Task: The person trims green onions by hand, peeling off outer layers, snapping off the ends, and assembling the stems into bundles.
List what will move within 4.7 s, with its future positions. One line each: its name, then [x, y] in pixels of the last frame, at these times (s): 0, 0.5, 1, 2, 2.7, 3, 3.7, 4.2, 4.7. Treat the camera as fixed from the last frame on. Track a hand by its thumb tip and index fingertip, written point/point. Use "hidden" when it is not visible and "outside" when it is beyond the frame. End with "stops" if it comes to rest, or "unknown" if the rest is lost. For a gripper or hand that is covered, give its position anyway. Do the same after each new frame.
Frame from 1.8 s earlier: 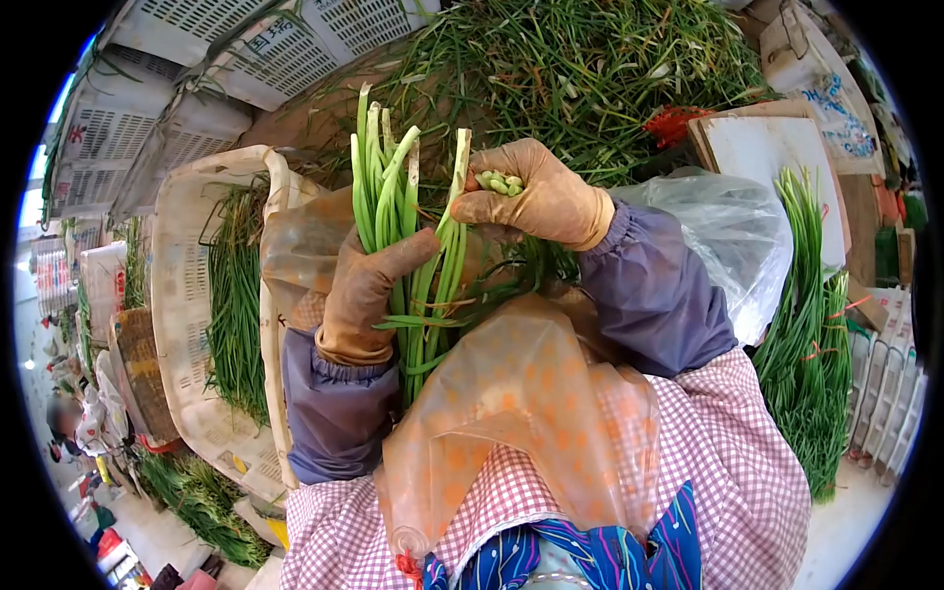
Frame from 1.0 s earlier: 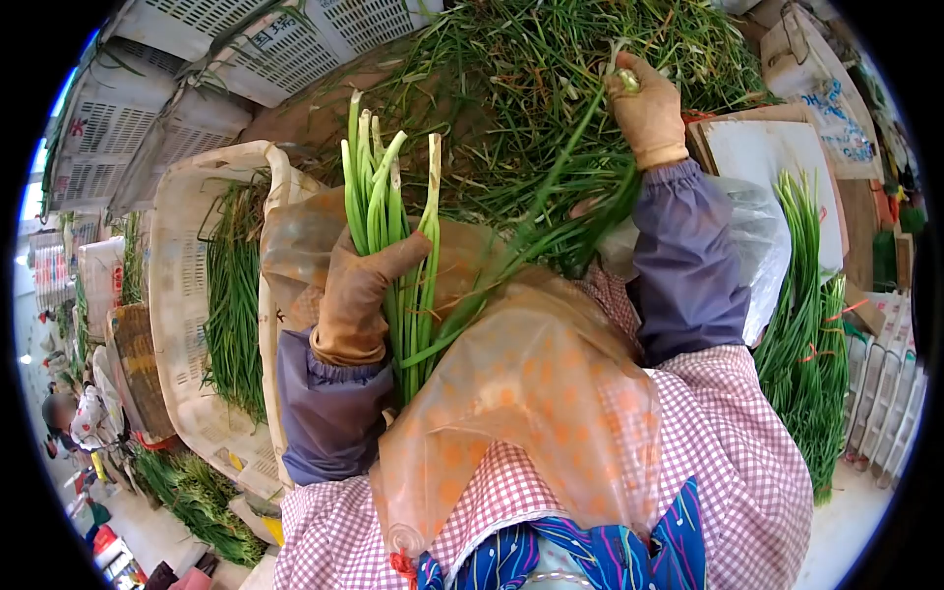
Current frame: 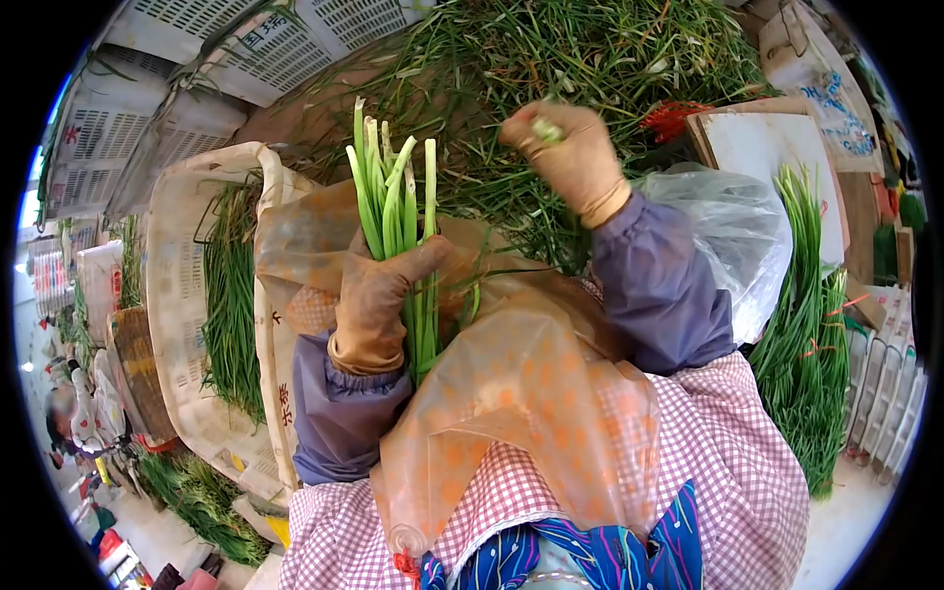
trimmed green onion bunch: [398, 218] [392, 243] [389, 249] [416, 223] [520, 202] [541, 232] [527, 193] [516, 248] [542, 224]
left hand: [442, 248]/[425, 222] [387, 219]/[415, 207] [381, 229]/[406, 212] [414, 232]/[425, 233] [401, 233]/[417, 212] [391, 231]/[418, 204] [380, 211]/[403, 192] [418, 214]/[417, 196] [401, 210]/[417, 194]
right hand: [504, 130]/[506, 122] [552, 79]/[533, 82] [539, 78]/[539, 78] [461, 164]/[439, 154] [565, 58]/[548, 67] [498, 110]/[481, 127] [647, 22]/[623, 21] [419, 147]/[429, 140] [466, 115]/[462, 113]

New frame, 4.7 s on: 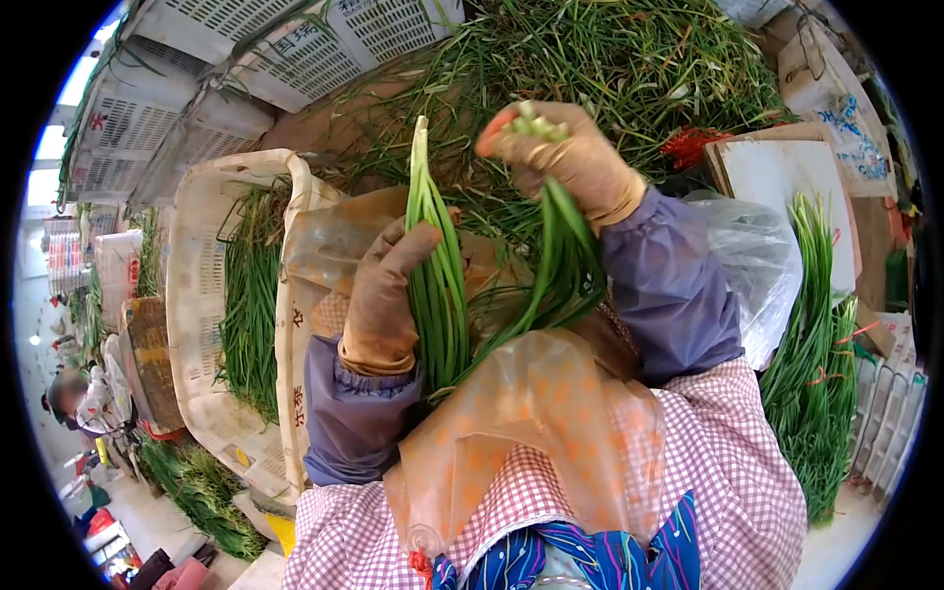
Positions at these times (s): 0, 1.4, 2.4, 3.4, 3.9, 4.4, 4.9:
trimmed green onion bunch: [561, 251] [546, 270] [529, 266] [519, 265] [518, 280] [652, 106] [634, 151]
left hand: [429, 230]/[444, 215] [443, 206]/[438, 193] [459, 224]/[463, 218] [448, 226]/[458, 232] [495, 238]/[496, 228] [508, 325]/[514, 308] [496, 102]/[474, 27]
right hand: [494, 144]/[490, 141] [481, 173]/[473, 176] [480, 144]/[480, 145] [469, 159]/[465, 165] [480, 140]/[479, 155] [804, 21]/[789, 16] [650, 1]/outside

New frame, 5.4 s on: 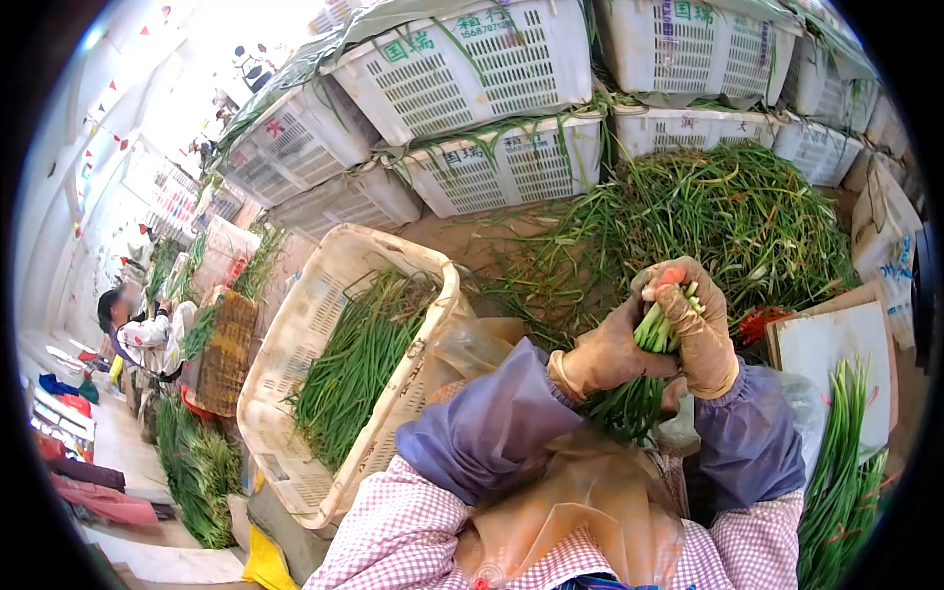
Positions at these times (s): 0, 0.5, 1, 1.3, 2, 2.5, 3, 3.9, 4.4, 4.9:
trimmed green onion bunch: [643, 376] [643, 378] [636, 410] [658, 392] [624, 323] [680, 369] [685, 374] [740, 366] [713, 371] [705, 370]
left hand: [685, 368]/[675, 299] [671, 386]/[678, 357] [662, 373]/[677, 335] [670, 342]/[674, 320] [624, 268]/[617, 260] [589, 226]/[615, 241] [615, 265]/[618, 278] [679, 297]/[689, 287] [701, 359]/[709, 350] [658, 408]/[663, 404]
right hand: [662, 288]/[663, 284] [834, 201]/[805, 182] [624, 359]/[628, 300] [687, 298]/[678, 249] [604, 357]/[652, 280] [677, 406]/[638, 353] [677, 398]/[651, 348] [748, 380]/[714, 329] [736, 365]/[692, 334] [725, 357]/[684, 342]

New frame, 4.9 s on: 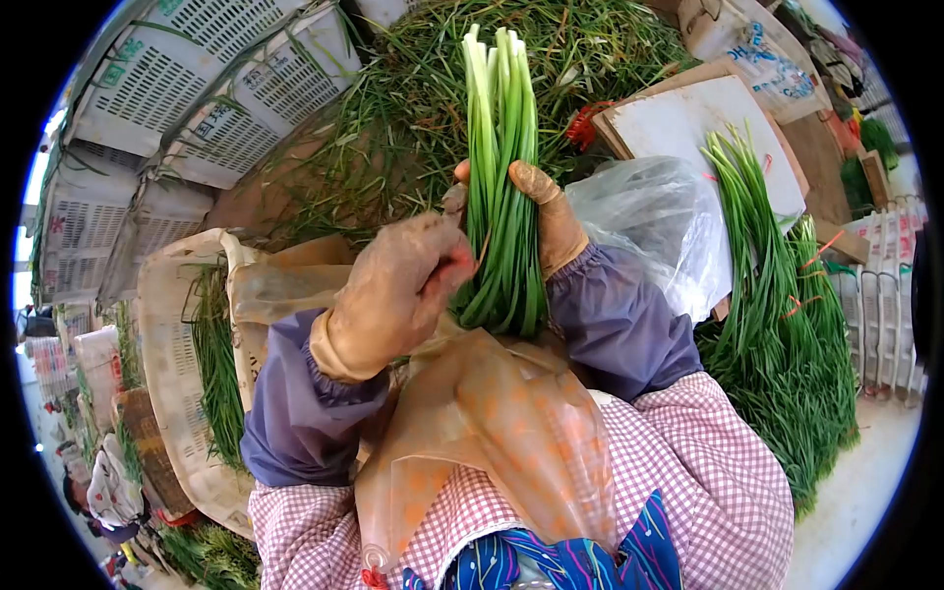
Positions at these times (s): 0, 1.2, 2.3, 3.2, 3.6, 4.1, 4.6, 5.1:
trimmed green onion bunch: [503, 192] [449, 199] [345, 184] [833, 202] [827, 194] [752, 147] hidden hidden
left hand: [455, 266]/[456, 259] [423, 72]/[430, 52] [362, 12]/[375, 13] [554, 105]/[554, 107] [630, 136]/[624, 136] [415, 175]/[422, 171] [180, 357]/[180, 358] [226, 316]/[205, 313]
right hand: [519, 164]/[461, 171] [473, 173]/[393, 223] [404, 258]/[385, 126] [736, 224]/[764, 194] [741, 216]/[768, 181] [749, 183]/[769, 160] [574, 83]/[578, 52] [315, 229]/[320, 211]

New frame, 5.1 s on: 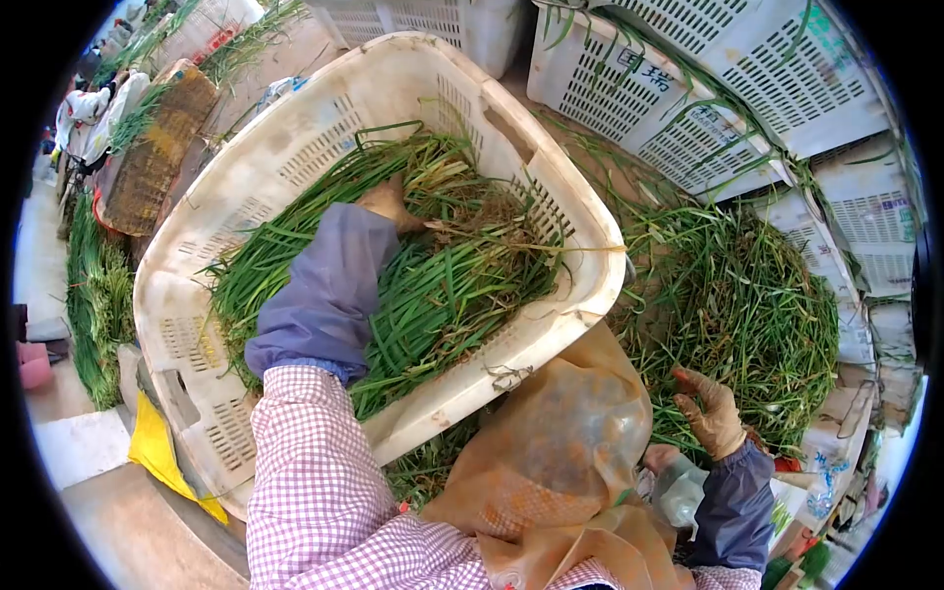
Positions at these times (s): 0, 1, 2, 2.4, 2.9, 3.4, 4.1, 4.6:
large green onion bunch with dry leaves: [376, 236] [341, 225] [345, 262] [582, 302] [847, 352] [767, 491] [724, 504] [768, 510]
left hand: [426, 224]/[400, 174] [346, 208]/[335, 166] [379, 367]/[400, 342] [404, 334]/[393, 296] [665, 277]/[666, 191] [774, 562]/[782, 489] [668, 585]/[682, 554] [710, 572]/[712, 547]
right hand: [677, 400]/[679, 373] [445, 148]/[445, 124] [316, 200]/[313, 190] unknown

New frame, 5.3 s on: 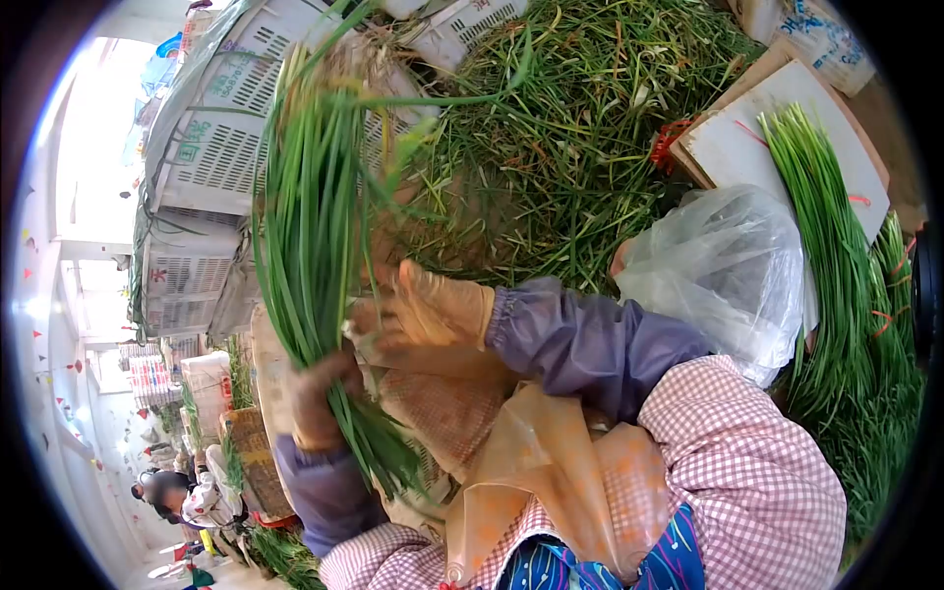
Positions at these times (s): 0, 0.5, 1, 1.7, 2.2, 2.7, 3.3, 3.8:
large green onion bunch with dry leaves: [310, 236] [381, 376] [396, 369] [410, 360] [419, 357] [420, 357] [430, 359] [440, 359]
left hand: [342, 356]/[344, 349] [422, 486]/[418, 468] [441, 478]/[431, 456] [448, 478]/[434, 454] [447, 471]/[423, 450] [452, 479]/[447, 468] [449, 475]/[439, 454] [447, 469]/[420, 439]
right hand: [397, 274]/[351, 298] [369, 216]/[364, 227] [409, 320]/[401, 274] [539, 120]/[532, 107] [437, 219]/[414, 209] [442, 288]/[430, 264] [406, 243]/[408, 248] [424, 197]/[428, 172]

